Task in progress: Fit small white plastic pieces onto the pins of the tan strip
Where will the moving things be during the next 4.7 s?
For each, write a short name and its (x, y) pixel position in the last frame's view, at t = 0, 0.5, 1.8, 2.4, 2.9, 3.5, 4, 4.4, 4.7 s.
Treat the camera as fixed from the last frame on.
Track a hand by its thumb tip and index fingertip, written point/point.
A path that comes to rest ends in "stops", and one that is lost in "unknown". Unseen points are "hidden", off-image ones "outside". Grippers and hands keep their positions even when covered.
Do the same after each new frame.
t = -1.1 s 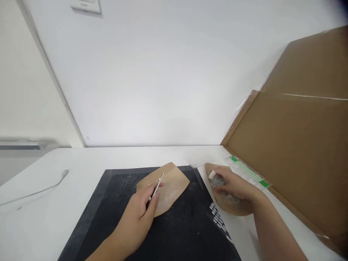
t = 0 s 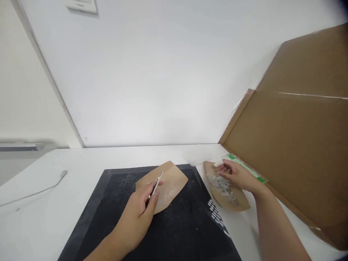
small white plastic piece: (219, 164) (221, 164) hidden (220, 172) (220, 172) (220, 172) (221, 164) stops
right hand: (216, 172)/(220, 171) (218, 166)/(224, 170) (216, 169)/(221, 166) (219, 166)/(221, 176) (228, 200)/(229, 184) (224, 184)/(225, 179) (221, 172)/(227, 172) (218, 171)/(228, 173) (217, 170)/(226, 175)

